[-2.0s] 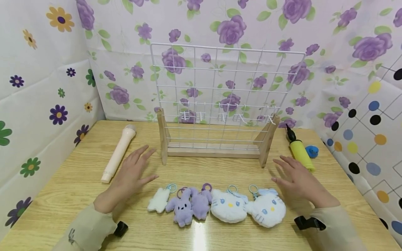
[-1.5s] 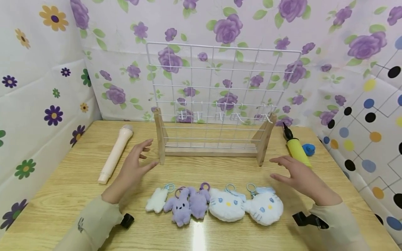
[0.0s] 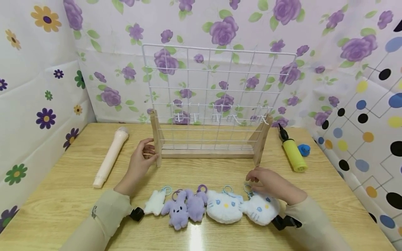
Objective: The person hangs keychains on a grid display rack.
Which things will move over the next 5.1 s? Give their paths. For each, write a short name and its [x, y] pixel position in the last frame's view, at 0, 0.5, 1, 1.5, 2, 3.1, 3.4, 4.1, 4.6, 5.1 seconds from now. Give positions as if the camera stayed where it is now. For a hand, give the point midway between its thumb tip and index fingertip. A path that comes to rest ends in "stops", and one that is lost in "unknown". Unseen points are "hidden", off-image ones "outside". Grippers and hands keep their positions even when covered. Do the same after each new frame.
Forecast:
white Hello Kitty plush keychain: [261, 208] [261, 208] [259, 208] [260, 208] [260, 208] [263, 212] [265, 214] [266, 204] [265, 181] [264, 166]
right hand: [245, 183] [243, 185] [243, 186] [244, 186] [244, 186] [249, 183] [252, 182] [269, 178] [272, 162] [272, 147]

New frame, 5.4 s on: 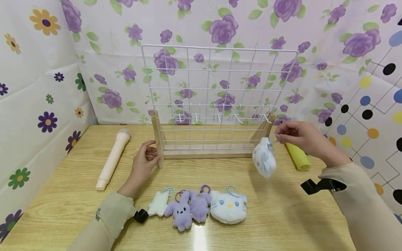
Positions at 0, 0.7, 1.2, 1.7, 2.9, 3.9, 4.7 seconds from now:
white Hello Kitty plush keychain: [264, 158] [259, 143] stops
right hand: [273, 136] [267, 122] [266, 122] [271, 120] [255, 161] [233, 184] [228, 187]

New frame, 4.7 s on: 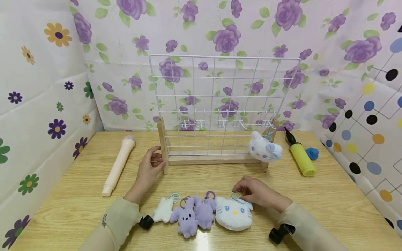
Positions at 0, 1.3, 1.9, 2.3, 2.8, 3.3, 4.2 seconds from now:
white Hello Kitty plush keychain: [234, 213] [234, 214] [234, 214] [235, 214] [237, 214] [241, 208] [245, 179]
right hand: [233, 193] [236, 193] [237, 192] [237, 188] [240, 184] [244, 178] [247, 154]

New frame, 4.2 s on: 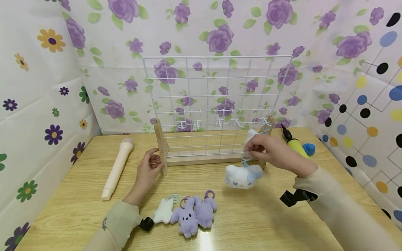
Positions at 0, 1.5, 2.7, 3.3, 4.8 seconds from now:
white Hello Kitty plush keychain: [242, 176] [238, 147] stops
right hand: [244, 152] [240, 125] [243, 122] [247, 127] [229, 175]

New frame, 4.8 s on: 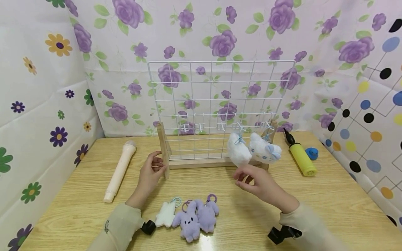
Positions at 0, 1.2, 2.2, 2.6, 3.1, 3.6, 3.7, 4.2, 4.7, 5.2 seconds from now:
purple bunny plush keychain: [207, 215] [207, 215] [207, 215] [207, 216] [207, 216] [207, 216] [208, 216] [213, 217] [222, 203] [225, 188]
right hand: [231, 178] [214, 192] [209, 197] [210, 196] [212, 196] [214, 194] [215, 194] [218, 192] [222, 181] [223, 166]

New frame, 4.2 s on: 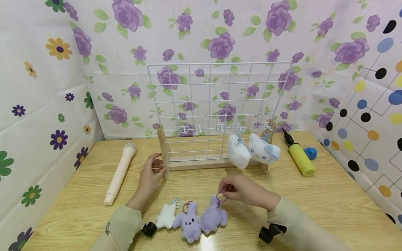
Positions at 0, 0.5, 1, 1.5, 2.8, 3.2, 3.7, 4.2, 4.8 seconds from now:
purple bunny plush keychain: [213, 217] [222, 203] [225, 188] [222, 172] [221, 152] [219, 152] [218, 150] [216, 147] [216, 147]
right hand: [218, 192] [222, 182] [223, 167] [223, 152] [221, 131] [220, 132] [219, 131] [221, 128] [220, 133]

